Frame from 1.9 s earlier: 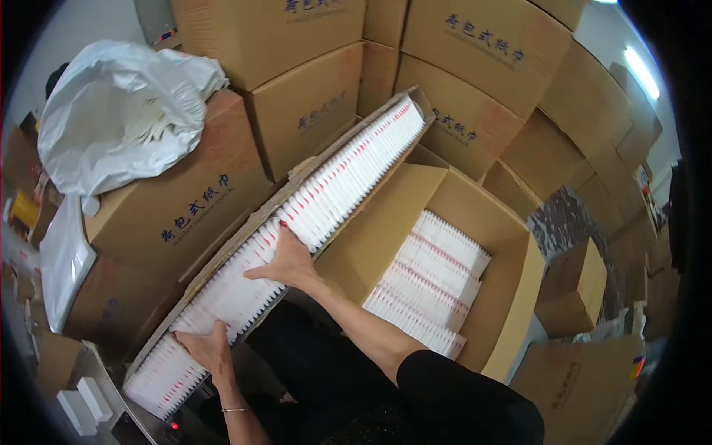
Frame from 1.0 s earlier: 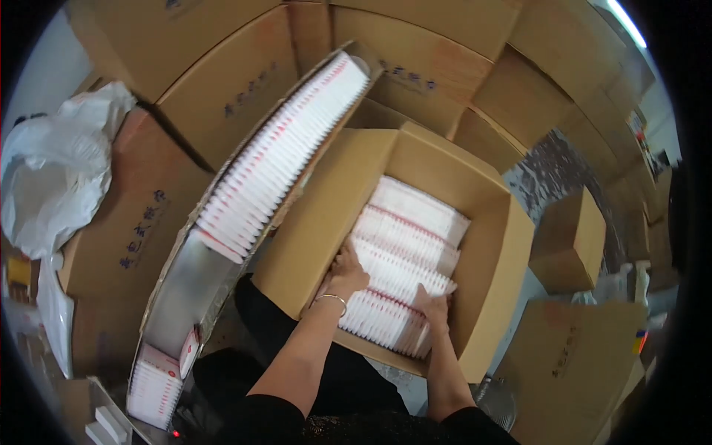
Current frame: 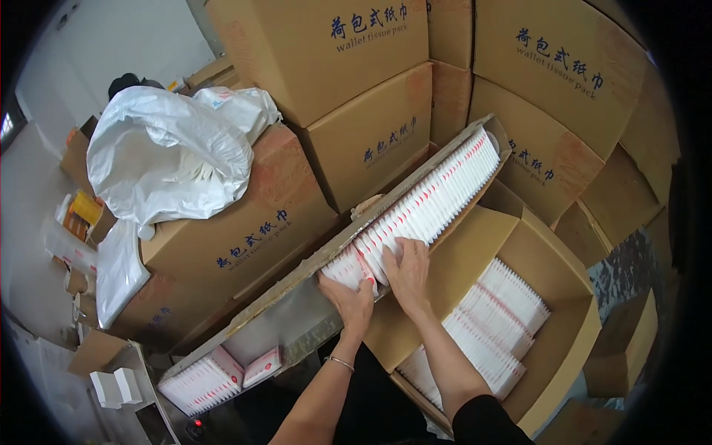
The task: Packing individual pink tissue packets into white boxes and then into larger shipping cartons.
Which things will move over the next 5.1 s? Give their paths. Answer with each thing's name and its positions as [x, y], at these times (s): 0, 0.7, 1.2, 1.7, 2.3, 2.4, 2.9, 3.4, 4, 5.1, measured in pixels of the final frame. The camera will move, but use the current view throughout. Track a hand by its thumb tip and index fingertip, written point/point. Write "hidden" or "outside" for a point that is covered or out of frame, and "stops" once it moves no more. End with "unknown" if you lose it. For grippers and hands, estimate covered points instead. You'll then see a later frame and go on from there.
row of pink and white tissue packets: [389, 231] [385, 243] [385, 243] [390, 239] [332, 281] [337, 283] [514, 307] [497, 325] [489, 326] [489, 326]
row of pink and white tissue packets: [469, 165] [469, 165] [469, 165] [469, 165] [469, 165] [469, 165] [469, 165] [469, 165] [458, 180] [261, 343]
roll of clear tape: hidden hidden hidden hidden hidden hidden [493, 147] [493, 147] [490, 146] [323, 295]
left hand: [361, 282]/[320, 266] [363, 280]/[317, 268] [367, 281]/[318, 268] [370, 283]/[320, 271] [319, 319]/[265, 312] [321, 320]/[270, 312] [490, 329]/[482, 273] [476, 312]/[474, 291] [443, 224]/[414, 214] [267, 369]/[225, 358]
right hand: [387, 252]/[397, 235] [385, 241]/[397, 237] [427, 211]/[428, 200] [443, 195]/[444, 188] [357, 268]/[383, 216] [363, 268]/[391, 223] [534, 324]/[549, 309] [511, 329]/[538, 328] [479, 140]/[487, 145] [292, 331]/[307, 285]

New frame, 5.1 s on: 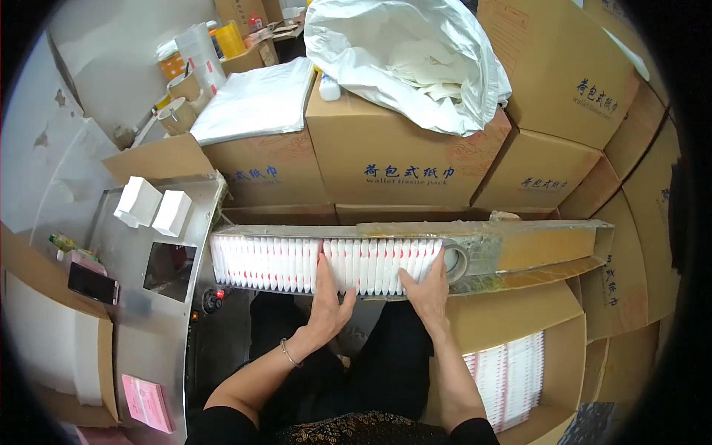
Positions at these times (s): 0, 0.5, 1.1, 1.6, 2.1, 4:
row of pink and white tissue packets: [384, 265] [383, 267] [379, 268] [359, 266] [333, 265] [481, 398]
roll of clear tape: [452, 261] [449, 265] [446, 268] [442, 268] [270, 270] [270, 270]
left hand: [352, 291]/[321, 255] [373, 296]/[364, 263] [357, 292]/[328, 258] [318, 284]/[297, 257] [300, 278]/[253, 246] [493, 388]/[506, 382]
right hand: [401, 273]/[440, 245] [405, 267]/[445, 248] [411, 265]/[450, 248] [411, 263]/[449, 245] [386, 263]/[427, 246] [521, 403]/[533, 399]

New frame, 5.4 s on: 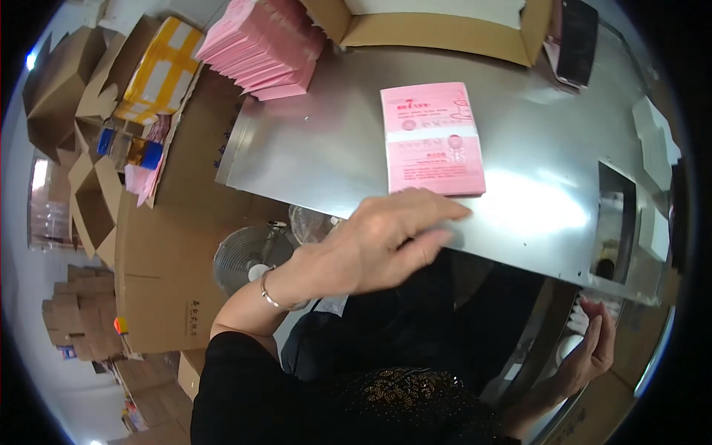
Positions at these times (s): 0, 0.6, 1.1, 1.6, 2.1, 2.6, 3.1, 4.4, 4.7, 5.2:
pink tissue wrapper: [432, 138] [432, 138] [432, 138] [432, 138] [418, 130] [492, 154] [553, 210] [587, 208] [607, 233] hidden
pink tissue wrapper: hidden hidden hidden hidden hidden [444, 132] [444, 132] [444, 132] [437, 126] [581, 233]
folded white tissues: hidden hidden hidden [667, 245] [662, 230] [654, 226] hidden hidden hidden hidden
folded white tissues: hidden hidden hidden hidden hidden hidden hidden [650, 226] [647, 226] [636, 209]

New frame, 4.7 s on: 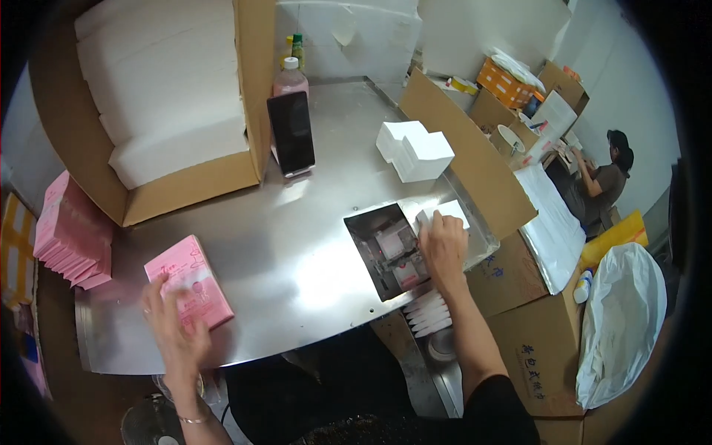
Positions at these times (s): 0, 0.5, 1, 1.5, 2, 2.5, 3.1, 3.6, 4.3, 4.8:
pink tissue wrapper: [189, 285] [344, 289] [318, 283] [328, 277] [348, 291] [372, 245] [407, 254] hidden hidden hidden
pink tissue wrapper: hidden [189, 293] [189, 293] [189, 293] [189, 293] [189, 293] [211, 276] [328, 275] [309, 288] [312, 289]
folded white tissues: [443, 216] [417, 218] [302, 264] [335, 302] [352, 316] hidden hidden hidden hidden hidden
folded white tissues: hidden hidden [441, 220] [436, 218] [405, 230] hidden hidden hidden hidden hidden
folded white tissues: hidden hidden hidden hidden [440, 222] [440, 222] [435, 217] [397, 248] [315, 309] [319, 304]
folded white tissues: hidden hidden hidden hidden hidden hidden hidden [444, 224] [467, 149] [420, 147]
left hand: [196, 317]/[191, 306] [338, 317]/[338, 294] [330, 312]/[318, 274] [338, 304]/[320, 282] [342, 316]/[334, 292] [304, 329]/[309, 307] [227, 306]/[226, 297] [335, 314]/[315, 272] [317, 307]/[299, 289] [317, 305]/[303, 286]
right hand: [423, 229]/[428, 223] [412, 247]/[410, 225] [375, 269]/[375, 253] [431, 224]/[434, 228] [410, 251]/[404, 232] [368, 250]/[371, 247] [435, 229]/[437, 225] [322, 294]/[318, 280] [461, 163]/[462, 165] [416, 157]/[421, 156]

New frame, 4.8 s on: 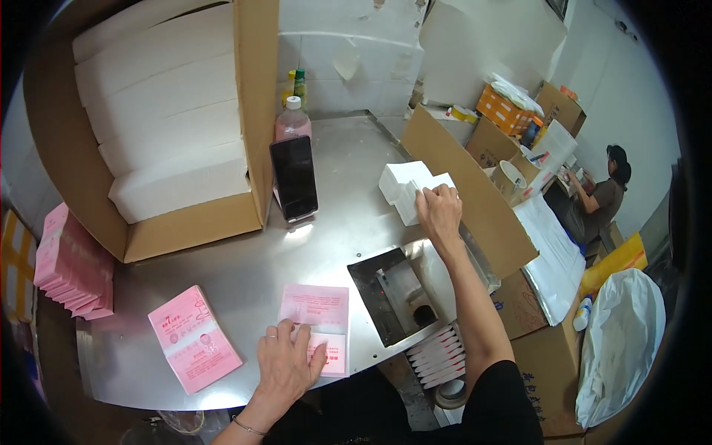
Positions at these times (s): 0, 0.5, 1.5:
pink tissue wrapper: [315, 329] [324, 335] [408, 301]
folded white tissues: [424, 189] [347, 298] hidden
left hand: [321, 348]/[307, 330] [320, 362]/[314, 331] [242, 366]/[230, 337]
right hand: [419, 198]/[423, 196] [371, 313]/[360, 300] [399, 170]/[404, 173]

